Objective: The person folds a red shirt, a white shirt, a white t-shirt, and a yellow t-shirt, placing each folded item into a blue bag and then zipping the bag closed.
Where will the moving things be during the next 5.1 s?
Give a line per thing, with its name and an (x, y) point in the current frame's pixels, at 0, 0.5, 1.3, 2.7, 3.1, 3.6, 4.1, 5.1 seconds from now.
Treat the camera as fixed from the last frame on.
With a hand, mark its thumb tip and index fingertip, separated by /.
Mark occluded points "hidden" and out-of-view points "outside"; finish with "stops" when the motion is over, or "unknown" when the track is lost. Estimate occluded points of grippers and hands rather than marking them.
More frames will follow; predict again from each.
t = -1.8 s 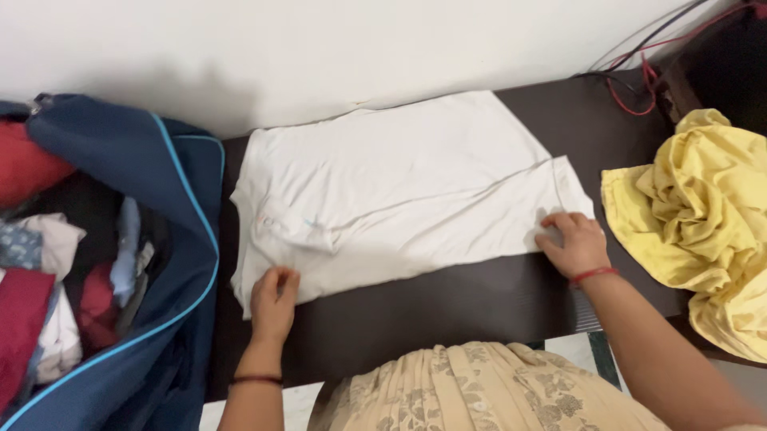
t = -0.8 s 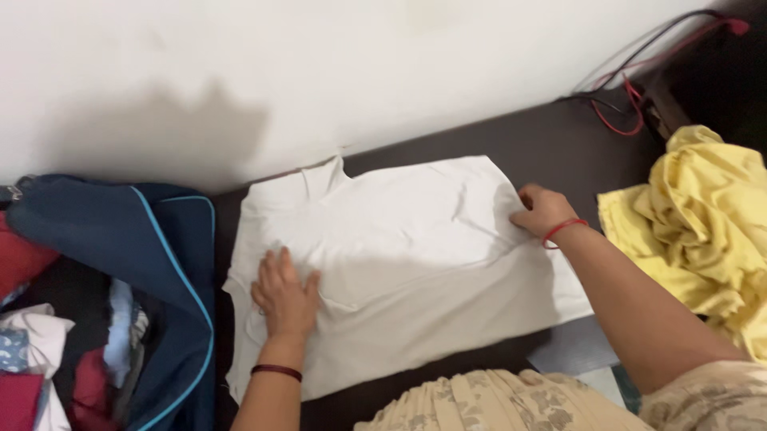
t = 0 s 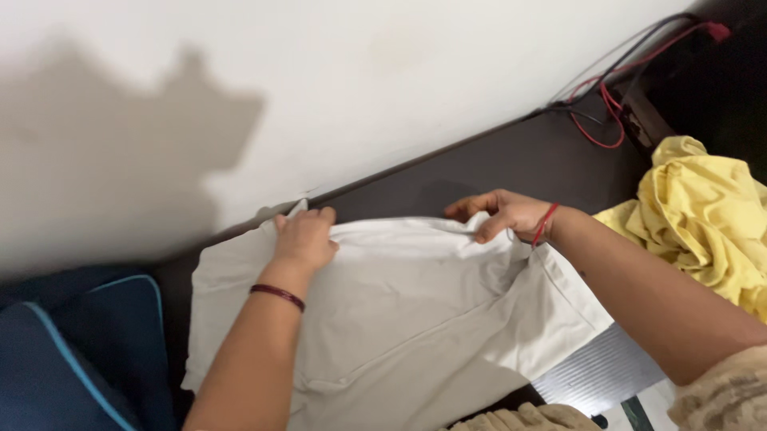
white t-shirt with purple print: (389, 317) (390, 311) (417, 371) (339, 402) (331, 405) (355, 421) (365, 382) outside
left hand: (327, 241)/(330, 221) (246, 240)/(253, 244) outside (357, 379)/(345, 348) (401, 386)/(358, 353) (259, 424)/(314, 380) (383, 428)/(347, 379) outside
right hand: (479, 243)/(470, 231) (535, 226)/(532, 202) (608, 303)/(594, 291) outside/(379, 416) (435, 388)/(434, 339) outside/(317, 402) (372, 405)/(355, 359) outside

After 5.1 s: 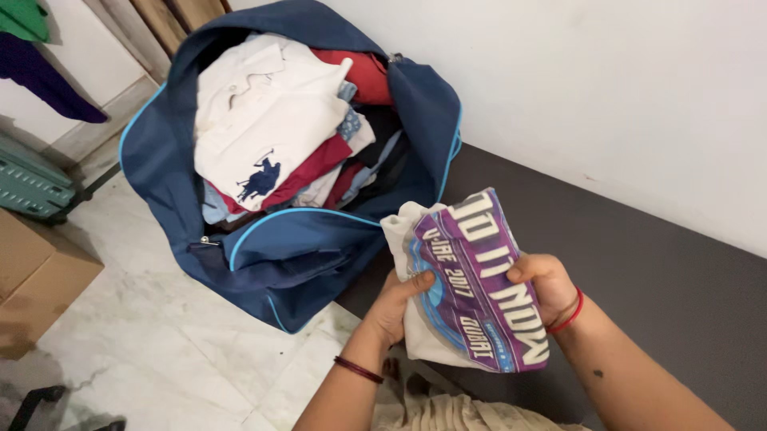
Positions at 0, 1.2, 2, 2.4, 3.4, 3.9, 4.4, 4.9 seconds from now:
white t-shirt with purple print: (467, 285) (236, 209) (251, 220) (253, 224) (262, 200) (229, 209) hidden hidden
left hand: (430, 272)/(438, 253) (227, 227)/(214, 220) (209, 247)/(186, 218) (253, 272)/(244, 265) (277, 205)/(236, 178) (317, 194)/(279, 154) (542, 298)/(554, 279) (634, 405)/(640, 399)
right hand: (513, 272)/(467, 258) (261, 231)/(230, 205) (235, 241)/(229, 229) (259, 262)/(247, 240) (278, 210)/(280, 201) (330, 226)/(335, 210) (532, 302)/(535, 288) outside

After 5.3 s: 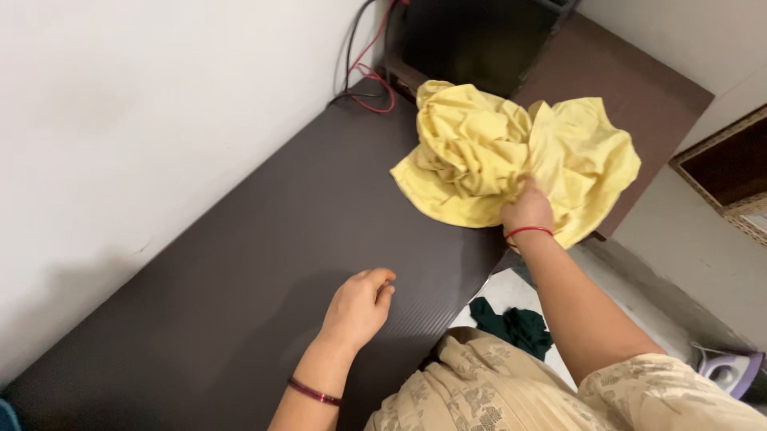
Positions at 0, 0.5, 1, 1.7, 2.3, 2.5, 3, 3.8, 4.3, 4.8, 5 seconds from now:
yellow sleeveless t-shirt: (515, 162) (363, 261) (278, 322) (249, 359) (276, 341) (283, 338) (251, 350) (137, 347) (284, 297) (298, 315) (325, 295)
left hand: (389, 287)/(390, 278) (293, 279)/(281, 266) (333, 360)/(307, 315) (340, 336)/(276, 300) outside outside (259, 394)/(247, 363) outside outside outside/(182, 421) (204, 348)/(180, 358)
right hand: (508, 204)/(526, 172) (379, 287)/(369, 275) (368, 312)/(363, 241) (344, 326)/(332, 306) (457, 245)/(485, 202) (447, 282)/(468, 236) (451, 230)/(434, 204) (448, 156)/(449, 127) (442, 239)/(461, 206) (468, 204)/(469, 187) (398, 249)/(394, 233)

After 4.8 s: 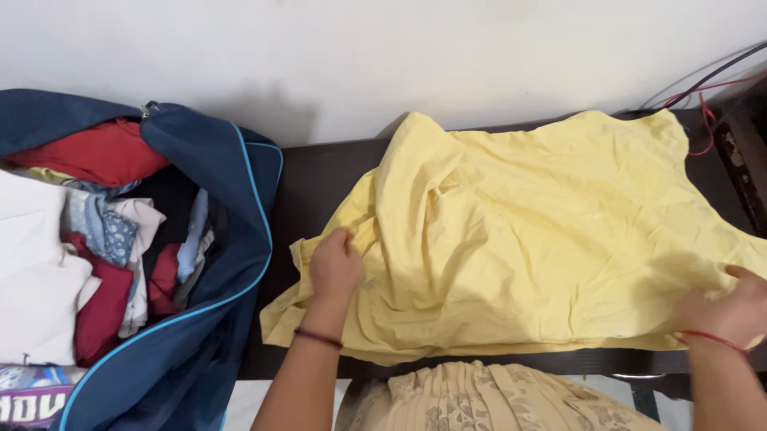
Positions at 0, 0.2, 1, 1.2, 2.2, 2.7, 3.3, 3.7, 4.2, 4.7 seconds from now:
yellow sleeveless t-shirt: (515, 239) (527, 246) (538, 249) (526, 246) (494, 258) (492, 247) (494, 240) (490, 244) (503, 245) (511, 248)
left hand: (347, 242)/(350, 235) (391, 204)/(373, 197) (476, 284)/(478, 276) (374, 209)/(349, 187) (384, 259)/(383, 246) (398, 290)/(381, 256) (338, 304)/(312, 288) (279, 311)/(269, 322) (343, 335)/(308, 316) (304, 314)/(299, 306)
right hand: (701, 289)/(721, 276) (587, 266)/(595, 251) (571, 261)/(583, 256) (569, 260)/(581, 257) (578, 253)/(590, 251) (636, 269)/(666, 250) (693, 328)/(696, 326) (681, 315)/(683, 315) (702, 317)/(703, 318) (724, 319)/(728, 319)

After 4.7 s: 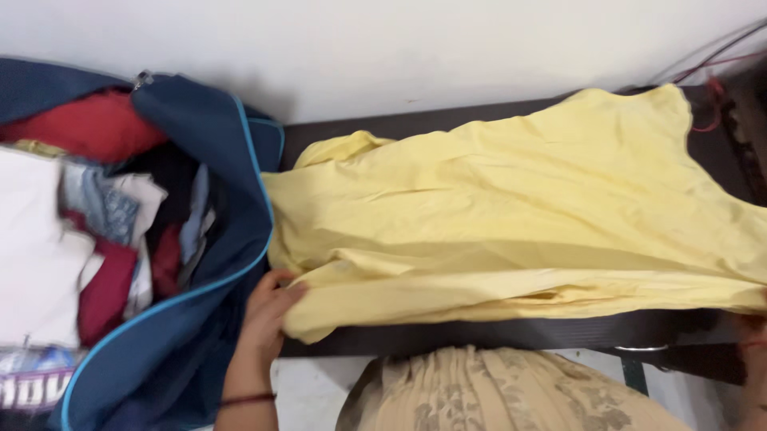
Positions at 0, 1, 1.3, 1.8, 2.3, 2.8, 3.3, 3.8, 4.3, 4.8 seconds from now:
yellow sleeveless t-shirt: (515, 221) (495, 230) (505, 215) (494, 246) (501, 29) (492, 211) (486, 237) (494, 235) (489, 188) (499, 229)
left hand: (303, 288)/(297, 281) (317, 314)/(296, 309) (282, 302)/(277, 297) (309, 320)/(309, 316) (151, 113)/(122, 77) (294, 298)/(280, 286) (281, 315)/(271, 312) (268, 296)/(279, 288) (383, 224)/(365, 199) (406, 278)/(384, 244)
right hand: (722, 291)/(725, 292) (670, 261)/(669, 269) (746, 254)/(739, 258) (700, 313)/(698, 316) outside (737, 266)/(732, 265) (727, 331)/(725, 339) outside/(750, 317) (637, 235)/(651, 214) (615, 298)/(626, 265)

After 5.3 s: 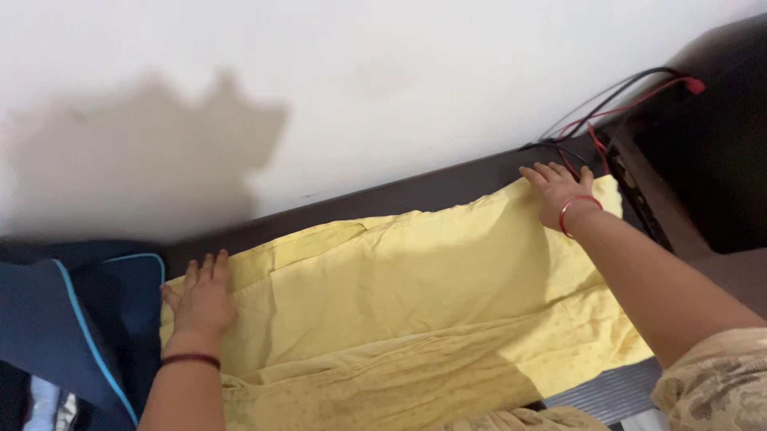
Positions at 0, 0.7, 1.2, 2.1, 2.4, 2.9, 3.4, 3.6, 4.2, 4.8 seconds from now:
yellow sleeveless t-shirt: (401, 311) (417, 345) (405, 347) (359, 368) (352, 366) (358, 373) (379, 384) (356, 392) (366, 375) (355, 389)
left hand: (220, 301)/(221, 251) (205, 400)/(193, 377) (278, 377)/(249, 341) (410, 335)/(373, 308) (423, 345)/(373, 295) (392, 374)/(375, 333) (406, 345)/(448, 330) (371, 357)/(400, 334) (418, 366)/(378, 341) (292, 408)/(314, 385)
right hand: (553, 204)/(527, 167) (634, 292)/(628, 272) (659, 306)/(681, 295) (451, 412)/(424, 371) (507, 345)/(500, 327) (513, 333)/(528, 306) (465, 400)/(430, 344) (410, 423)/(398, 351) (449, 354)/(463, 323) (372, 402)/(359, 367)

